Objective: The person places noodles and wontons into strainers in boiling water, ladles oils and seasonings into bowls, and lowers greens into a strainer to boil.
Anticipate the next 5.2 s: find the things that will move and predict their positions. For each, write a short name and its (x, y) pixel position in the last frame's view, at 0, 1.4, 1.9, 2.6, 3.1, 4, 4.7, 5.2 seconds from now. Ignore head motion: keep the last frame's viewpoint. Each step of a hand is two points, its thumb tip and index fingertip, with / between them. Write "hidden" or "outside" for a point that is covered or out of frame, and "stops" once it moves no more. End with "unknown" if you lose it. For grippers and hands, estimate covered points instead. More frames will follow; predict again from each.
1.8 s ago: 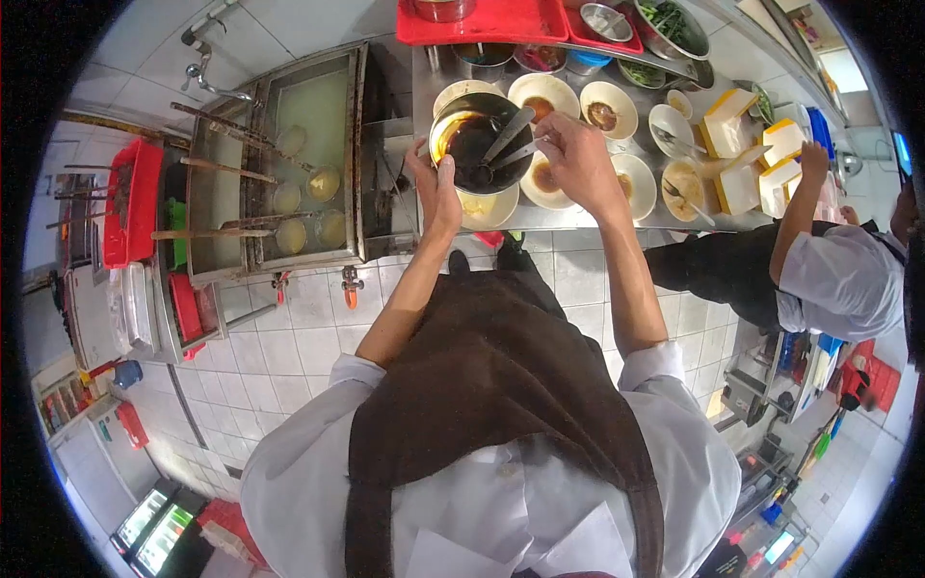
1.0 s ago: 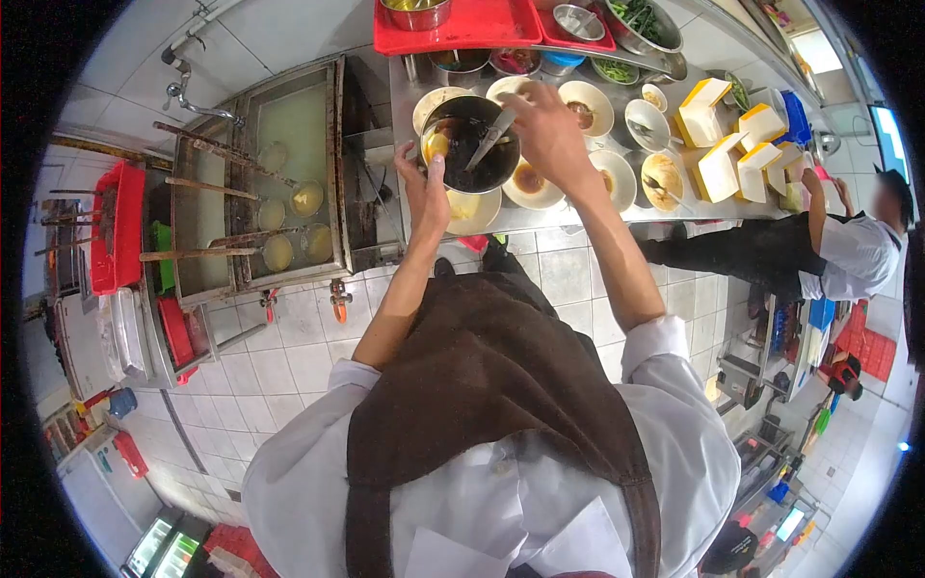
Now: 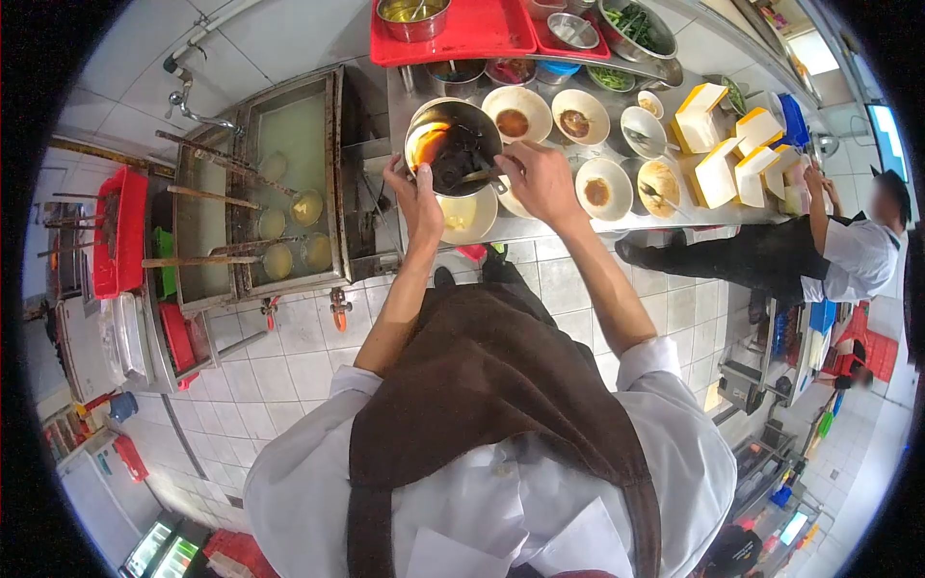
steel pot of dark sauce: (452, 147) (474, 138) (476, 134) (477, 151) (454, 158) (402, 171) (391, 174) (389, 179)
long metal sauce spoon: (480, 175) hidden hidden (488, 158) (482, 164) (488, 157) (478, 186) (481, 193)
flat-handled steel ladle: hidden (459, 124) (458, 111) (463, 126) (440, 134) (401, 152) (388, 158) (386, 164)
left hand: (423, 163)/(400, 154) (429, 150)/(414, 140) (435, 149)/(418, 139) (438, 163)/(421, 151) (417, 168)/(395, 160) (375, 182)/(363, 179) (362, 191)/(351, 188) (360, 196)/(348, 194)
right hand: (501, 161)/(510, 157) (570, 110)/(578, 100) (504, 167)/(507, 162) (507, 159)/(508, 167) (490, 167)/(494, 171) (506, 150)/(505, 164) (512, 179)/(513, 189) (514, 204)/(514, 200)

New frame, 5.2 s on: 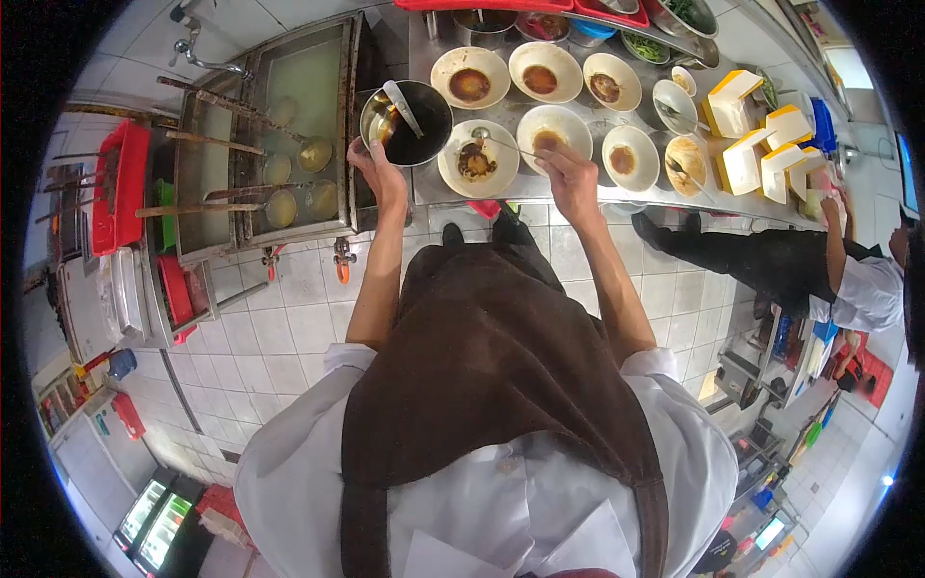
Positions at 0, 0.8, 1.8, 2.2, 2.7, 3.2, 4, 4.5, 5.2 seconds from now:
steel pot of dark sauce: (406, 123) outside outside stops
long metal sauce spoon: (506, 144) outside stops
flat-handled steel ladle: (403, 108) outside hidden hidden hidden hidden outside stops
seasoning shaker: outside outside (615, 28) (510, 171) (500, 163) (513, 163) outside outside outside
left hand: (373, 140)/(360, 138) outside (589, 71)/(548, 20) (487, 143)/(504, 146) (487, 148)/(513, 145) (504, 141)/(510, 148) (574, 33)/(552, 8) outside outside
right hand: (541, 160)/(541, 155) (631, 23)/(636, 25) (610, 32)/(623, 10) (504, 166)/(541, 111) (476, 178)/(508, 114) (538, 127)/(568, 86) outside outside outside

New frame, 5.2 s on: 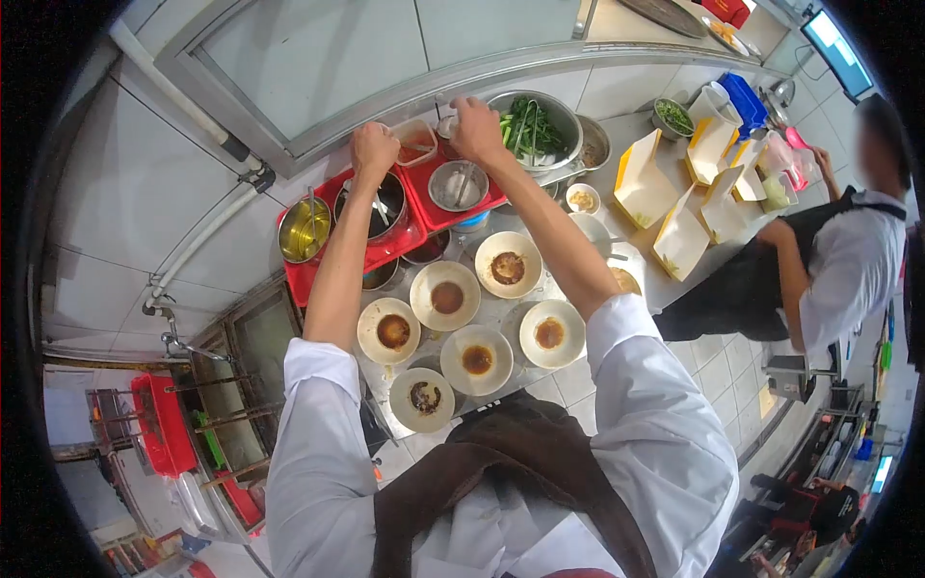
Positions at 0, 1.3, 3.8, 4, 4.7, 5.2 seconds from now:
small clear plastic seasoning tub: (413, 142) (378, 374) hidden (427, 156) hidden hidden
small steel bowl of white powder: (458, 185) (458, 185) (458, 185) (458, 185) (454, 183) (468, 169)
left hand: (391, 138)/(388, 134) (371, 381)/(364, 373) unknown
right hand: (449, 131)/(453, 105) (420, 368)/(419, 362) unknown

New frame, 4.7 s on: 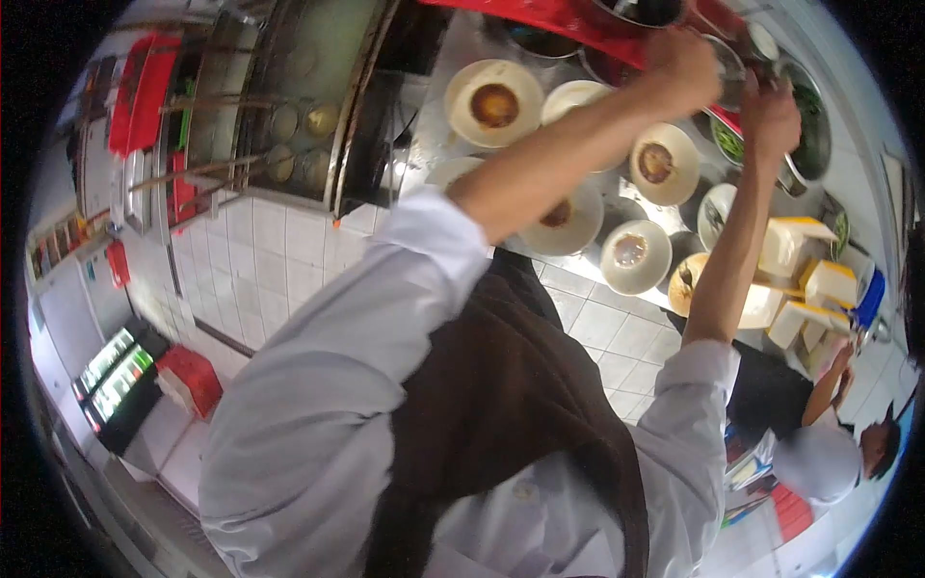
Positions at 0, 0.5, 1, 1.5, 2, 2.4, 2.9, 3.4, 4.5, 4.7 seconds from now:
small steel bowl of white powder: (723, 69) (736, 75) (617, 183) (451, 221) (412, 211) (415, 211) (402, 200) (567, 152) (707, 73) (707, 73)
small metal seasoning spoon: hidden hidden hidden (475, 231) (449, 225) (444, 220) (475, 220) (577, 168) hidden hidden
left hand: (706, 78)/(694, 63) (718, 81)/(712, 74) (578, 189)/(581, 146) (430, 235)/(425, 204) (390, 224)/(380, 197) (394, 222)/(383, 193) (385, 213)/(374, 185) (531, 149)/(536, 111) (425, 219)/(452, 213) (271, 266)/(287, 258)
right hand: (743, 69)/(767, 77) (744, 96)/(768, 89) (662, 184)/(667, 180) (482, 238)/(487, 243) (460, 231)/(465, 231) (456, 225)/(463, 228) (496, 236)/(499, 240) (593, 200)/(623, 185) (382, 247)/(380, 207) (289, 230)/(281, 206)

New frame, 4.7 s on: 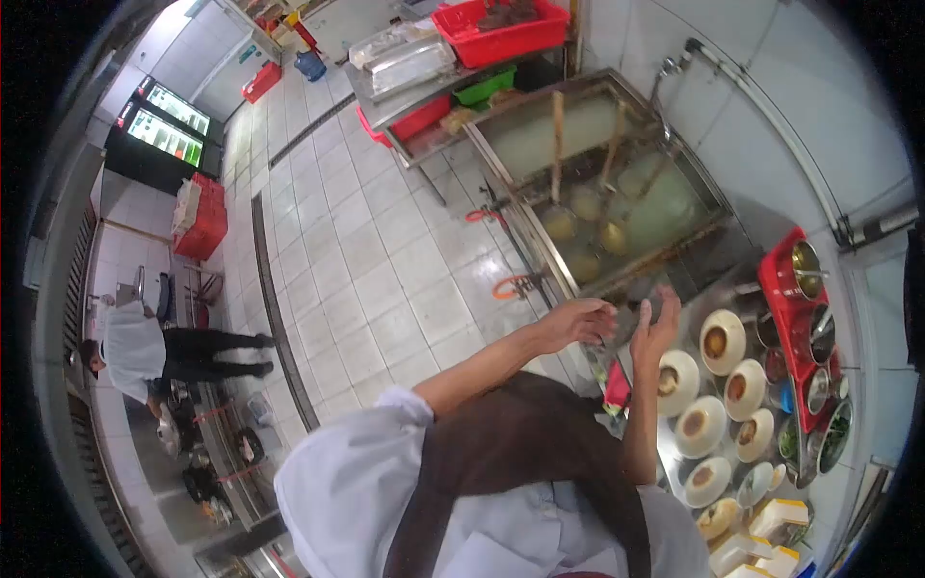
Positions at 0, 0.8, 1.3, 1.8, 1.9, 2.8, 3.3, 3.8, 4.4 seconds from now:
long-handled noodle strainer: hidden hidden (493, 28) (493, 28) (493, 28) (493, 28) (493, 28) (493, 28) (454, 0)
red plastic basket of greens: (405, 121) (405, 121) (357, 102) (380, 108) (385, 109) (423, 121) (394, 119) (365, 118) (373, 120)
left hand: (599, 303)/(611, 312) (354, 195)/(353, 190) (389, 100)/(393, 94) (395, 113)/(400, 107) (397, 116)/(402, 110) (403, 114)/(404, 108) (392, 119)/(392, 113) (394, 110)/(396, 106) (386, 109)/(391, 108)
right hand: (644, 304)/(657, 288) (445, 106)/(450, 103) (472, 27)/(480, 22) (441, 226)/(445, 227) (470, 259)/(473, 260) (504, 296)/(509, 295) (470, 240)/(477, 245) (446, 27)/(452, 23) outside

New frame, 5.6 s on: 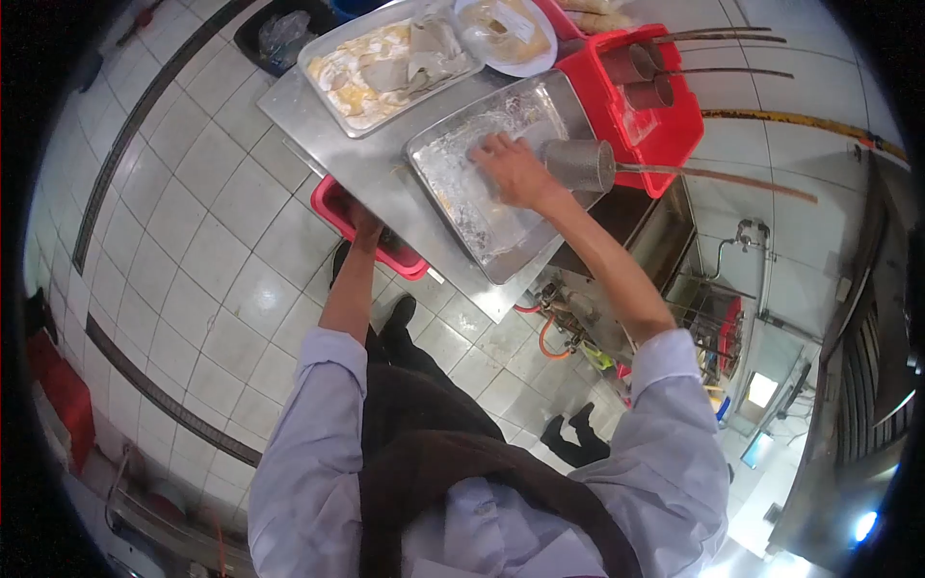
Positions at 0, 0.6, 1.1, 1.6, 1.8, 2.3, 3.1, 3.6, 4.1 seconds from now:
long-handled noodle strainer: (580, 165) (580, 165) (636, 269) (626, 236) (582, 171) (565, 158) stops
clear plastic lid: (491, 176) (491, 176) (512, 187) (510, 62) (417, 45) (389, 55) (377, 50) stops
red plastic basket of greens: (370, 228) (467, 274) (467, 274) (467, 274) (467, 274) (467, 274) (370, 231) (376, 236) (380, 240)
bunch of leafy greens: hidden hidden hidden hidden hidden hidden hidden (372, 241) (362, 273)
left hand: (374, 195)/(373, 177) (388, 243)/(394, 235) (530, 157)/(551, 130) (471, 15)/(465, 2) (368, 60)/(350, 40) (316, 113)/(302, 97) (337, 222)/(347, 198) (343, 220)/(356, 191) (359, 245)/(373, 241)
right hand: (502, 181)/(478, 150) (673, 147)/(702, 152) (750, 312)/(751, 302) (757, 258)/(761, 250) (708, 181)/(714, 173) (655, 202)/(669, 199) (364, 195)/(380, 184) (407, 217)/(406, 210) (349, 270)/(359, 251)

